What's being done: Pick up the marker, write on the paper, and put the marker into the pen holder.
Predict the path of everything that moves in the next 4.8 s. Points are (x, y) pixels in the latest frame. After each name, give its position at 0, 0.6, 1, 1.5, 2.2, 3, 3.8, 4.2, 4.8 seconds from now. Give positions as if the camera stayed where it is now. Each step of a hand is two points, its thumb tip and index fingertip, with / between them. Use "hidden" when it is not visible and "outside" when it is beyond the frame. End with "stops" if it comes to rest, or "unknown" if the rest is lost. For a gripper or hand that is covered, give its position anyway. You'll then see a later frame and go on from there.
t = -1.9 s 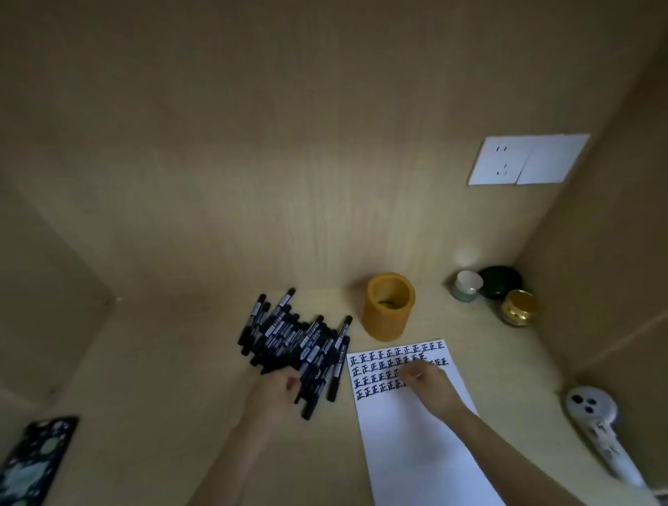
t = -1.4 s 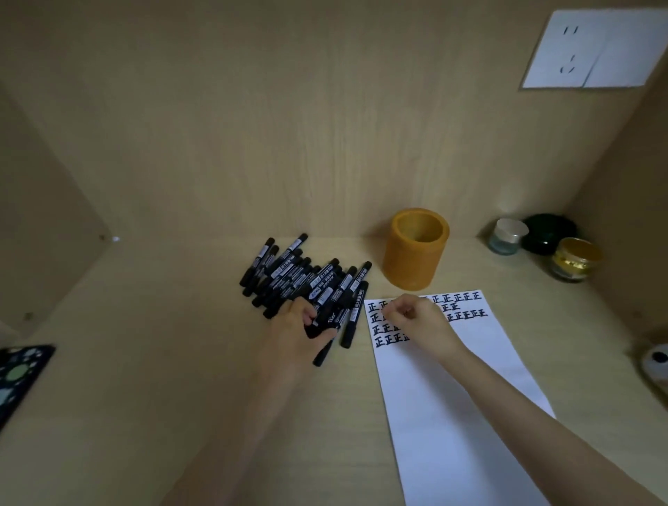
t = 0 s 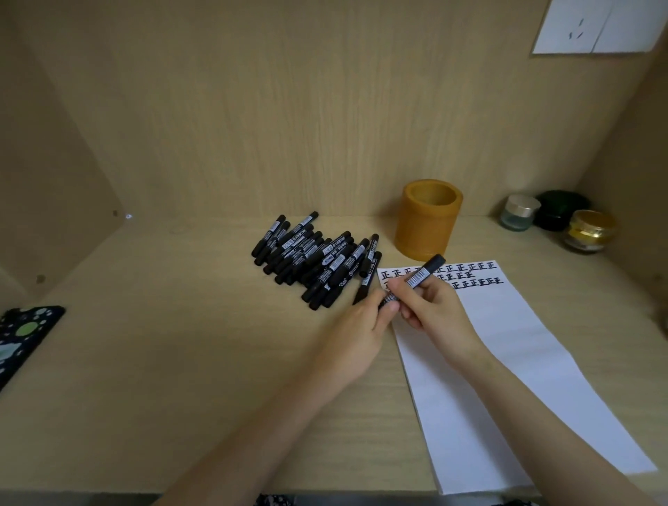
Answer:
black marker: (412, 280) (428, 280) (472, 272) (440, 289) (436, 294) (442, 294) (440, 295) (444, 294) (459, 286)
left hand: (397, 299)/(397, 298) (407, 300)/(417, 315) (406, 332)/(406, 322) (415, 347)/(415, 324) (414, 346)/(414, 325) (414, 346)/(414, 326) (414, 346)/(414, 325) (414, 345)/(413, 325) (382, 315)/(389, 309)
right hand: (390, 280)/(391, 295) (406, 280)/(410, 299) (455, 256)/(466, 276) (410, 277)/(427, 298) (410, 289)/(420, 301) (417, 293)/(426, 302) (415, 296)/(422, 305) (422, 294)/(433, 306) (435, 264)/(452, 288)

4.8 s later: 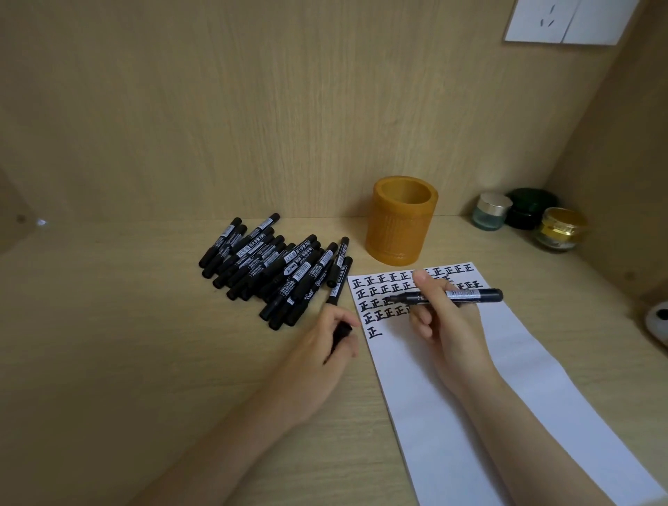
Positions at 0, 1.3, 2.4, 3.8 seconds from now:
black marker: (447, 297) (390, 299) (411, 159) (414, 191)
black marker: (338, 285) (338, 285) (336, 288) (384, 291)
left hand: (356, 333)/(364, 325) (362, 321)/(358, 307) (340, 315)/(338, 292) (357, 314)/(369, 318)
right hand: (415, 270)/(435, 297) (380, 284)/(368, 306) (410, 149)/(419, 145) (351, 296)/(354, 316)

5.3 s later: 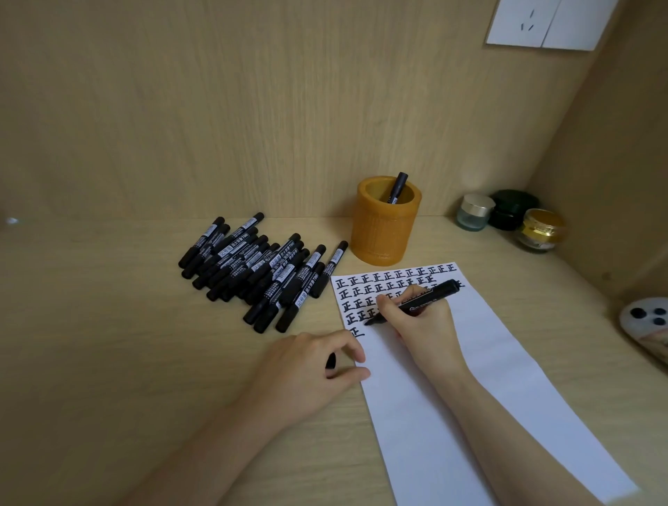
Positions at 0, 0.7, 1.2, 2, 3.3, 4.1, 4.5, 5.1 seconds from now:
black marker: (414, 303) (415, 304) (417, 304) (419, 304) (388, 315) (356, 307) (406, 252) (393, 169)
left hand: (374, 368)/(363, 358) (373, 368)/(361, 356) (374, 368)/(362, 356) (373, 367)/(361, 356) (362, 345)/(351, 335) (358, 318)/(348, 314) (375, 358)/(371, 352) (380, 381)/(380, 370)
right hand: (378, 295)/(388, 311) (381, 299)/(390, 315) (384, 296)/(394, 314) (388, 303)/(397, 320) (367, 299)/(386, 321) (371, 302)/(359, 287) (398, 259)/(403, 246) (389, 165)/(409, 146)

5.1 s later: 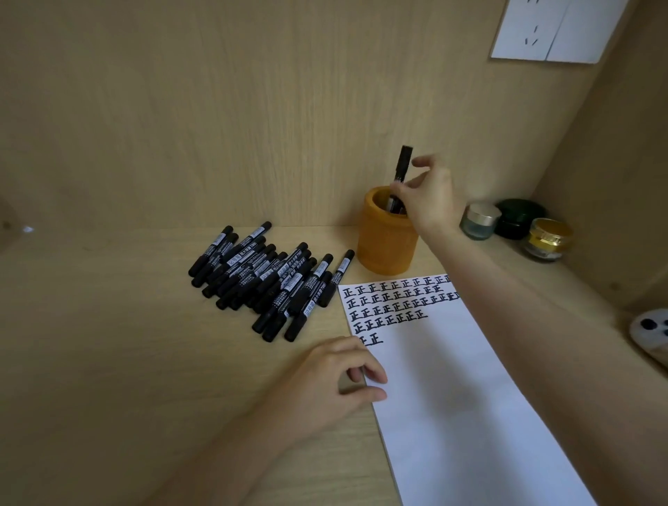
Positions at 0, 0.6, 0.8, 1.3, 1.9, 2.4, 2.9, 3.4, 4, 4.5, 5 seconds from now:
black marker: (400, 179) (378, 196) stops
black marker: (336, 278) (336, 278) (336, 278) (336, 266) (410, 302) (401, 313) (405, 313) (442, 298) (433, 314) stops
left hand: (389, 392)/(388, 380) (362, 349)/(370, 346) (342, 326)/(350, 314) (337, 286)/(326, 270) (378, 331)/(380, 320) (382, 331)/(393, 354) (386, 335)/(400, 356) (419, 401)/(418, 380) stops
right hand: (396, 176)/(416, 157) (411, 254)/(403, 252) (409, 290)/(404, 298) (400, 302)/(394, 316) (394, 289)/(394, 305) (378, 305)/(388, 338) (377, 308)/(388, 342) (424, 280)/(415, 293) (402, 305)/(411, 320) (404, 304)/(412, 322) (406, 309)/(415, 323)

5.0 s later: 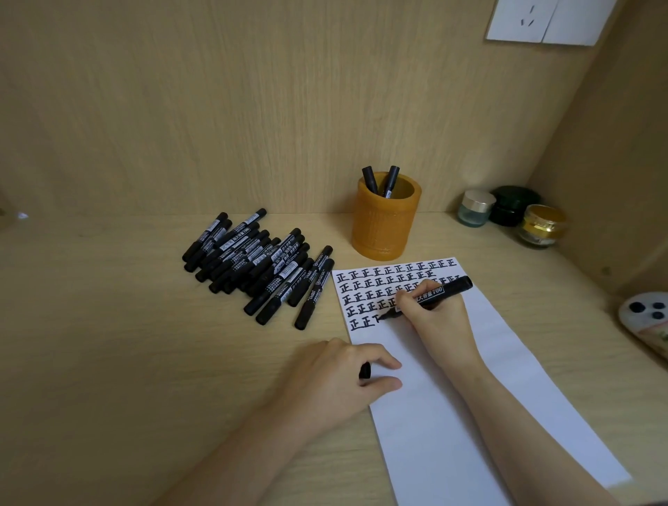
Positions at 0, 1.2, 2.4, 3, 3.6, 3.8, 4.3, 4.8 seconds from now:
black marker: (426, 298) (437, 296) (402, 307) (386, 293) (401, 210) (428, 142) (379, 179) (379, 179)
black marker: (314, 294) (314, 294) (314, 294) (314, 294) (314, 294) (314, 294) (317, 285) (354, 261)
left hand: (406, 378)/(406, 360) (403, 375)/(404, 362) (376, 332)/(368, 321) (368, 313)/(362, 305) (333, 295)/(337, 286) (325, 307)/(329, 291) (316, 306)/(323, 280) (324, 289)/(329, 270)
right hand: (398, 293)/(406, 307) (405, 288)/(416, 301) (387, 287)/(406, 308) (401, 265)/(403, 259) (395, 216)/(401, 206) (422, 141)/(430, 134) (398, 182)/(398, 183) (358, 241)/(358, 262)

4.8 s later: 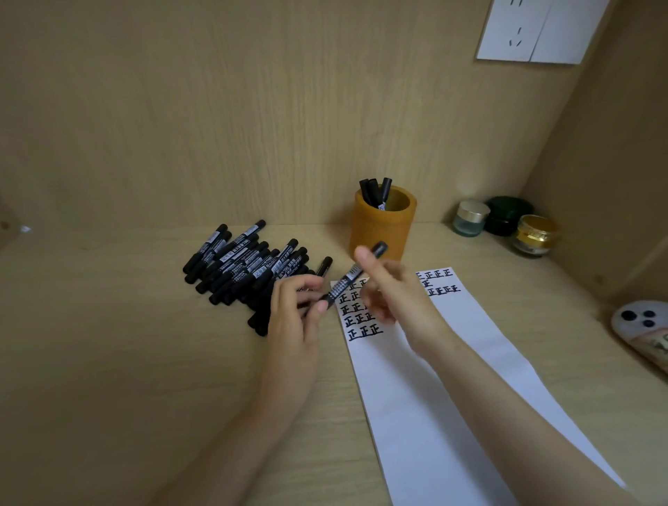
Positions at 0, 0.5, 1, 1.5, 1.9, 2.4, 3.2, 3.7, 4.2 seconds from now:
black marker: (349, 279) (378, 299) (383, 309) (442, 283) (439, 300) (431, 304) stops
left hand: (322, 300)/(327, 282) (357, 318)/(365, 336) (364, 326)/(373, 346) (382, 358)/(363, 353) (386, 367)/(367, 368) stops
right hand: (355, 253)/(355, 273) (349, 295)/(357, 317) (358, 297)/(369, 329) (418, 266)/(428, 282) (397, 283)/(415, 306) (393, 289)/(402, 309) (397, 298)/(406, 315) stops

